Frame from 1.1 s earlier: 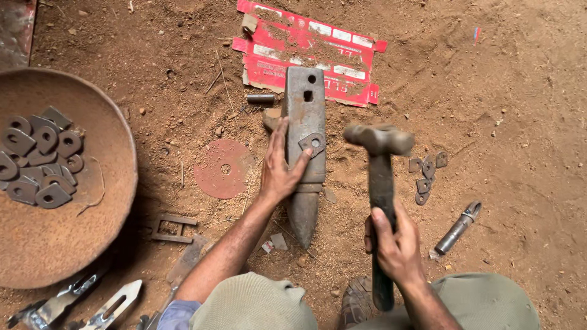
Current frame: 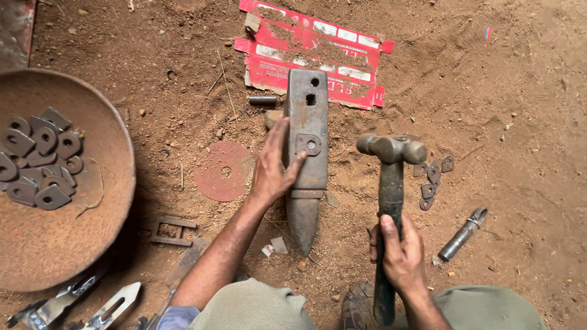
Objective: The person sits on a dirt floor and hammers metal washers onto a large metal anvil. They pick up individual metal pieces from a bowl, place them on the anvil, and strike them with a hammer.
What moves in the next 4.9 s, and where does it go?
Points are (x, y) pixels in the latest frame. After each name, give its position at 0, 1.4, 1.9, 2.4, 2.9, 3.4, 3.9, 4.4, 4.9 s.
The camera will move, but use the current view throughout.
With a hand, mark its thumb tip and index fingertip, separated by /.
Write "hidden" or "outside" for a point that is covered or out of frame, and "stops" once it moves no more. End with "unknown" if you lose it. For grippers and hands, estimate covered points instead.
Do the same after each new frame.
ball-peen hammer: (391, 202) (449, 219) (361, 191) (394, 210) (365, 200) (370, 203) (460, 252) (394, 182) (384, 184)
left hand: (303, 153)/(283, 119) (306, 156)/(285, 129) (306, 159)/(300, 138) (300, 146)/(278, 114) (307, 155)/(297, 135) (301, 159)/(307, 145) (305, 152)/(281, 124) (305, 154)/(279, 126) (312, 160)/(298, 136)
right hand: (385, 218)/(379, 226) (394, 237)/(386, 219) (358, 213)/(353, 214) (366, 223)/(363, 219) (361, 209)/(358, 218) (367, 212)/(362, 224) (372, 241)/(370, 226) (389, 205)/(377, 211) (378, 207)/(369, 217)

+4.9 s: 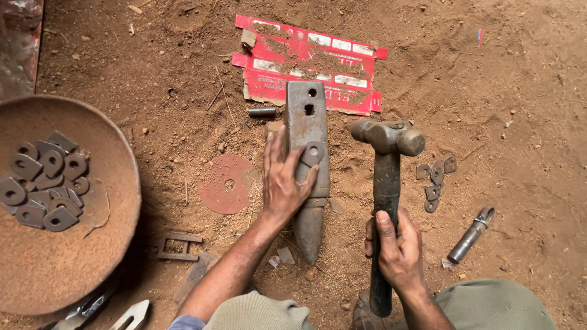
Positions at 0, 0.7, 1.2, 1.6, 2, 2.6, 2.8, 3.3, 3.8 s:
ball-peen hammer: (386, 192) (366, 194) (405, 193) (395, 197) (390, 191) (385, 200) (388, 201) (387, 201) (365, 195)
left hand: (314, 169)/(299, 146) (305, 161)/(269, 135) (311, 160)/(296, 123) (307, 159)/(279, 129) (308, 158)/(294, 128) (302, 173)/(313, 141) (308, 169)/(312, 142) (308, 170)/(303, 143) (307, 173)/(301, 145)
right hand: (381, 216)/(372, 226) (364, 211)/(359, 214) (401, 220)/(387, 226) (373, 222)/(373, 205) (389, 208)/(378, 202) (384, 216)/(374, 206) (395, 231)/(384, 217) (389, 235)/(381, 224) (373, 221)/(366, 201)

